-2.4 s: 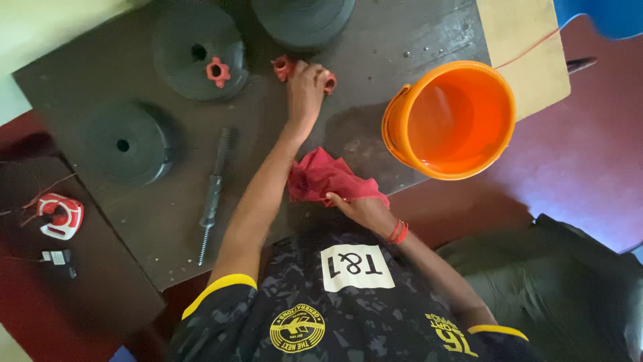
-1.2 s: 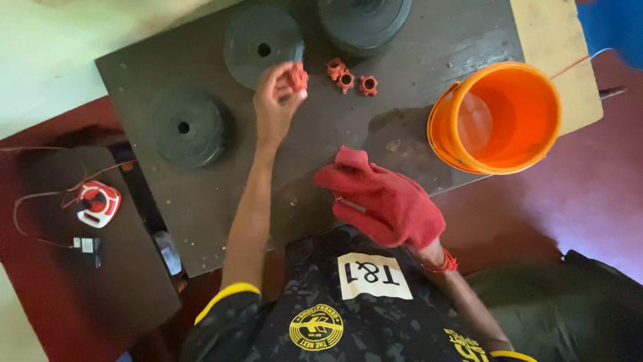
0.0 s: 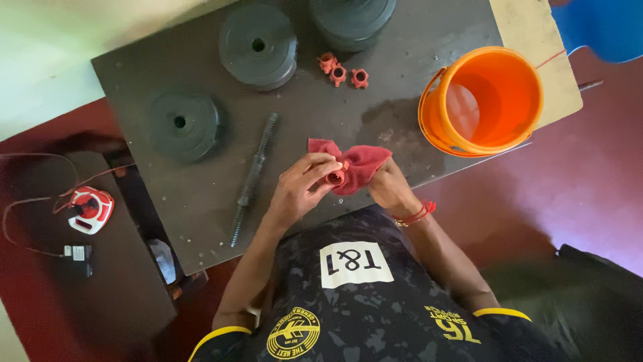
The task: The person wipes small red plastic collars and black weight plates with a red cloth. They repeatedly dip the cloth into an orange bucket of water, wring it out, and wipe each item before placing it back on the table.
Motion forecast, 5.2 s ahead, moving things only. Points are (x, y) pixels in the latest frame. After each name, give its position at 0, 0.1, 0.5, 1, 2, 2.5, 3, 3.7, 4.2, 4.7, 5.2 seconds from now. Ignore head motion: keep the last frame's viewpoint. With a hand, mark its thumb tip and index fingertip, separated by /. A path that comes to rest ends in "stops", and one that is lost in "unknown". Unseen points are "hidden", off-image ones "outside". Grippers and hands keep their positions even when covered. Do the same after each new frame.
red cloth: (359, 166) (358, 166) (363, 169) (360, 173) (367, 160) (353, 176) (348, 178) (351, 171) (350, 174) (334, 170) (347, 169)
red plastic star collar: (337, 174) (334, 178) (338, 172) (332, 173) (325, 164) (330, 168) (329, 173) (328, 169) (329, 173) (328, 170) (327, 166)
left hand: (333, 185)/(338, 164) (333, 190)/(335, 167) (335, 186)/(337, 162) (344, 190)/(341, 160) (331, 176)/(327, 149) (326, 185)/(330, 146) (327, 187)/(331, 147) (330, 189)/(334, 151) (339, 188)/(334, 151) (317, 181)/(320, 151) (324, 184)/(322, 146)
right hand: (355, 166)/(347, 156) (347, 175)/(343, 166) (348, 181)/(349, 170) (341, 174)/(345, 159) (387, 147)/(369, 139) (338, 182)/(332, 166) (340, 180)/(337, 168) (344, 173)/(340, 167) (343, 178)/(341, 175) (332, 188)/(332, 169) (338, 182)/(334, 165)

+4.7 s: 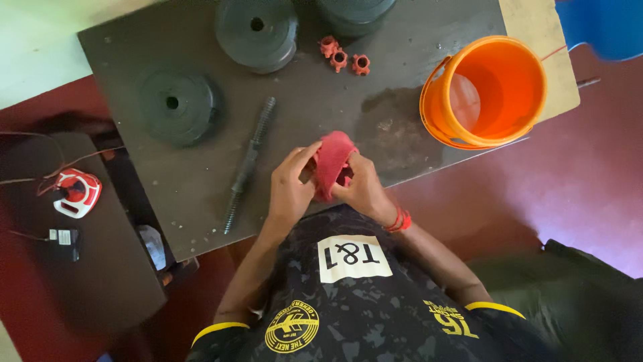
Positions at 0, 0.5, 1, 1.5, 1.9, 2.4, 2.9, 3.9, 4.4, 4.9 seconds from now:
red cloth: (333, 162) (346, 161) (342, 169) (345, 164) (349, 160) (353, 169) (342, 162) (350, 160) (344, 162) (345, 165)
left hand: (315, 173)/(319, 142) (323, 176)/(322, 136) (327, 172)/(329, 138) (329, 176)/(330, 138) (335, 177)/(339, 144) (326, 181)/(327, 147) (328, 179)/(325, 145) (331, 183)/(330, 156) (327, 180)/(323, 151) (331, 178)/(331, 148)
right hand: (330, 180)/(330, 160) (337, 174)/(333, 156) (334, 178)/(331, 162) (345, 164)/(338, 156) (347, 160)/(337, 155) (348, 170)/(344, 158) (333, 178)/(334, 155) (347, 168)/(347, 161) (342, 172)/(336, 161) (347, 167)/(340, 165)

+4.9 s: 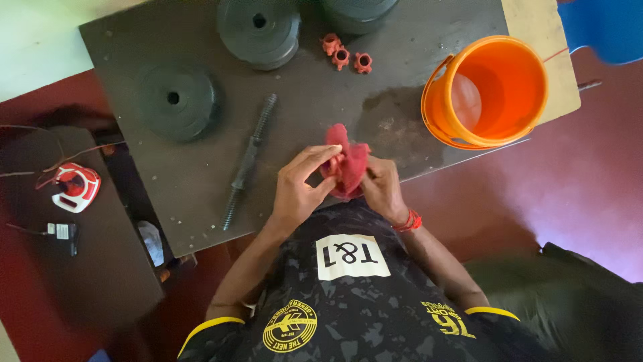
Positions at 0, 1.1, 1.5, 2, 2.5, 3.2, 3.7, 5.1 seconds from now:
red cloth: (351, 164) (356, 167) (375, 150) (358, 157) (346, 154) (356, 177) (348, 185) (366, 164)
red plastic star collar: (334, 165) (338, 158) (337, 163) (335, 168) (333, 165) (330, 160) (326, 170) (341, 145)
left hand: (336, 176)/(338, 146) (337, 174)/(341, 141) (337, 186)/(340, 148) (334, 178)/(337, 145) (335, 180)/(336, 145) (338, 172)/(334, 146) (331, 186)/(332, 158) (334, 153)/(342, 142)
right hand: (352, 166)/(345, 164) (361, 155)/(349, 149) (363, 171)/(367, 144) (358, 141)/(350, 142) (348, 154)/(345, 145) (339, 184)/(334, 152) (336, 201)/(323, 162) (345, 193)/(346, 161)

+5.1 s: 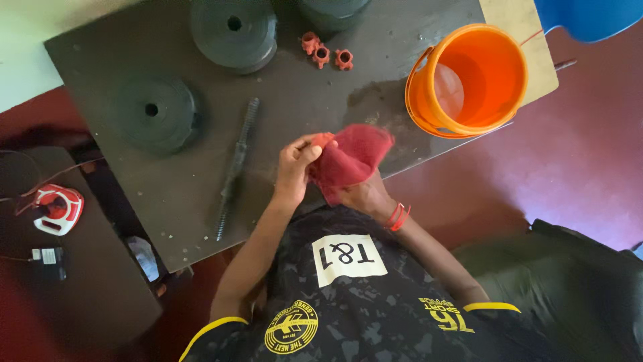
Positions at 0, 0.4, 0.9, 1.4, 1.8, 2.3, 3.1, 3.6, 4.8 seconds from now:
red cloth: (352, 158) (344, 170) (345, 171) (343, 165) (352, 167) (366, 151) (354, 161) (349, 192) (378, 155)
red plastic star collar: (320, 144) (336, 98) (361, 59) (367, 56) stops
red plastic star collar: (344, 59) (344, 59) (340, 64) (338, 67) (340, 84) (347, 127) (335, 151) (338, 163) (350, 78)
left hand: (318, 149)/(325, 137) (341, 110)/(331, 89) (367, 72)/(359, 46) (340, 86)/(325, 56) (335, 84)/(340, 81) (352, 128)/(353, 121) (314, 143)/(321, 116) (337, 175)/(344, 157) (357, 81)/(356, 59)
right hand: (333, 188)/(331, 156) (348, 185)/(347, 173) (353, 188)/(349, 170) (352, 183)/(348, 163) (364, 181)/(366, 147) (349, 165)/(349, 151) (350, 186)/(338, 157) (365, 182)/(338, 156) (406, 159)/(389, 146)

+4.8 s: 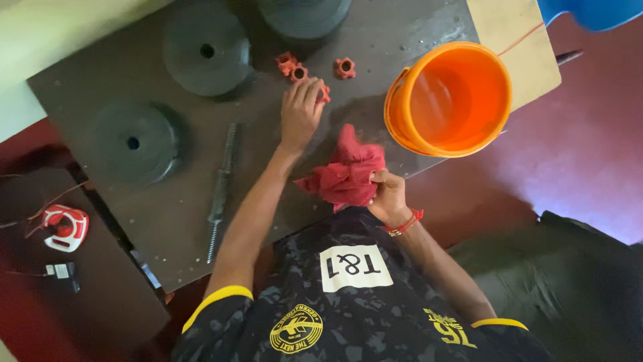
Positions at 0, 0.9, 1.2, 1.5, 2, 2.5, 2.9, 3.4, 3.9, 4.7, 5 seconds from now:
red cloth: (348, 173) (347, 173) (351, 170) (344, 172) (281, 191) (292, 199) (289, 198) (301, 193) (290, 198) (308, 183) (309, 172)
red plastic star collar: (321, 94) (313, 76) stops
red plastic star collar: (299, 73) (302, 80) (311, 91) (287, 147) (208, 206) (197, 236) (233, 207) (243, 219) (257, 211) (231, 207) (248, 206)
left hand: (323, 100)/(319, 79) (297, 90)/(300, 68) (308, 104)/(302, 80) (277, 136)/(297, 125) (254, 187)/(260, 167) (272, 213)/(264, 184) (275, 185)/(278, 178) (276, 183)/(281, 163) (268, 173)/(273, 152) (262, 182)/(258, 152) (271, 185)/(262, 156)
right hand: (375, 177)/(359, 163) (372, 174)/(361, 163) (371, 177)/(361, 159) (330, 190)/(328, 166) (280, 215)/(276, 196) (319, 181)/(290, 194) (287, 236)/(276, 207) (311, 221)/(294, 192) (305, 192)/(281, 180) (350, 197)/(327, 167) (314, 182)/(311, 174)

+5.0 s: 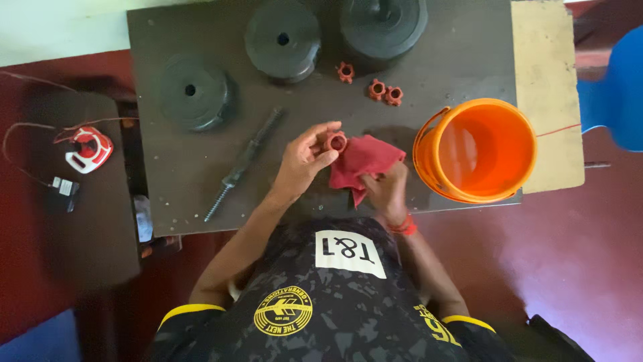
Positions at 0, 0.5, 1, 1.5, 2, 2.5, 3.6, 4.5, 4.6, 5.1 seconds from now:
red cloth: (364, 162) (365, 158) (375, 163) (369, 157) (367, 148) (355, 169) (363, 162) (373, 148) (365, 155) (357, 160)
red plastic star collar: (336, 143) (338, 146) (335, 149) (345, 158) (335, 150) (336, 157) (344, 154) (342, 152) (341, 159) (345, 164)
left hand: (336, 152)/(337, 125) (340, 157)/(338, 137) (327, 151)/(336, 136) (346, 169)/(354, 149) (342, 161)/(344, 139) (341, 166)/(343, 151) (340, 155)/(344, 142) (348, 159)/(350, 144) (346, 162)/(347, 142) (352, 173)/(350, 145)
right hand: (364, 172)/(365, 164) (346, 161)/(353, 149) (369, 168)/(367, 158) (362, 167)/(362, 159) (352, 167)/(357, 150) (356, 159)/(354, 150) (361, 173)/(364, 154) (365, 172)/(361, 157) (357, 173)/(357, 159) (361, 152)/(362, 149)

